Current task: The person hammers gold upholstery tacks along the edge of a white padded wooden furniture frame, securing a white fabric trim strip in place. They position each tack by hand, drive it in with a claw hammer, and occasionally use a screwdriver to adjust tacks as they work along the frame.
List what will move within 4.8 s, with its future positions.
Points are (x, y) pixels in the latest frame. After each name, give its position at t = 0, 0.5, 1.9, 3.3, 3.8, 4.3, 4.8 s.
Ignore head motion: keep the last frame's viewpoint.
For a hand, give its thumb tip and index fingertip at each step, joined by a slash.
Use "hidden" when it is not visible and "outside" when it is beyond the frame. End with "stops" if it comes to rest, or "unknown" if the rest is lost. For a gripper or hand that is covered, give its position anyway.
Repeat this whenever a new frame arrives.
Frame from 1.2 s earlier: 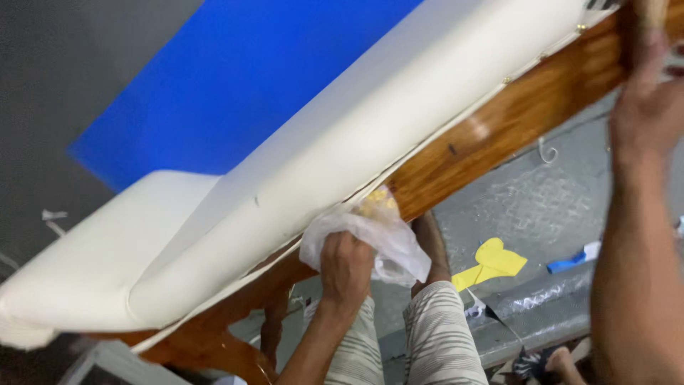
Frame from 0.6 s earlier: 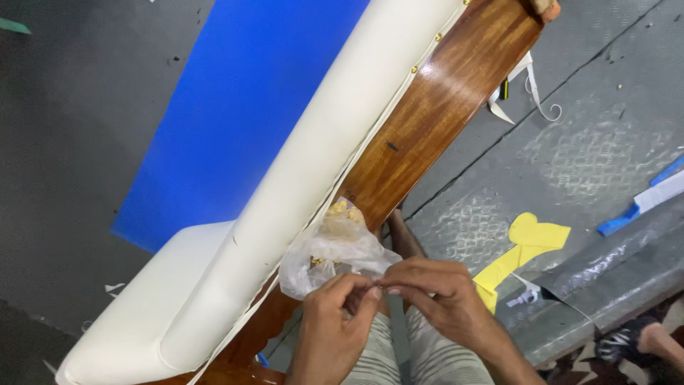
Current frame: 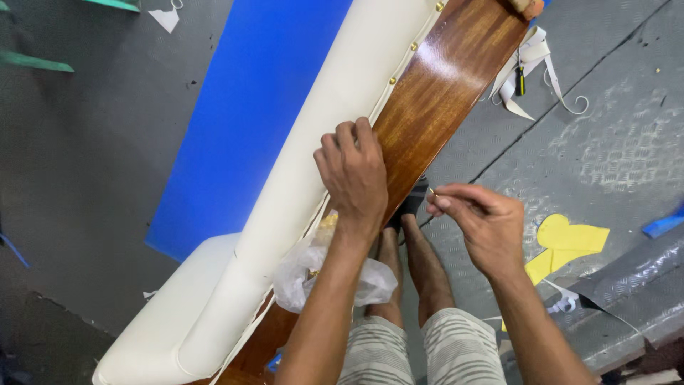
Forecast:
clear plastic bag of gold tacks: (321, 269) (321, 269) outside (238, 382) stops
gold upholstery tack: (432, 192) hidden hidden hidden (413, 149) (383, 119) (376, 120)
white fabric trim strip: (321, 211) (333, 215) (333, 215) (333, 215) (345, 207) (345, 227) (345, 235)
left hand: (373, 129)/(362, 116) (304, 249)/(274, 234) outside (256, 344)/(240, 336) (375, 119)/(356, 113) (363, 105)/(365, 115) (364, 116)/(367, 127)
right hand: (440, 202)/(439, 191) (415, 243)/(411, 237) (253, 370)/(257, 363) (386, 249)/(385, 241) (411, 144)/(409, 134) (374, 107)/(369, 96) (371, 113)/(366, 106)

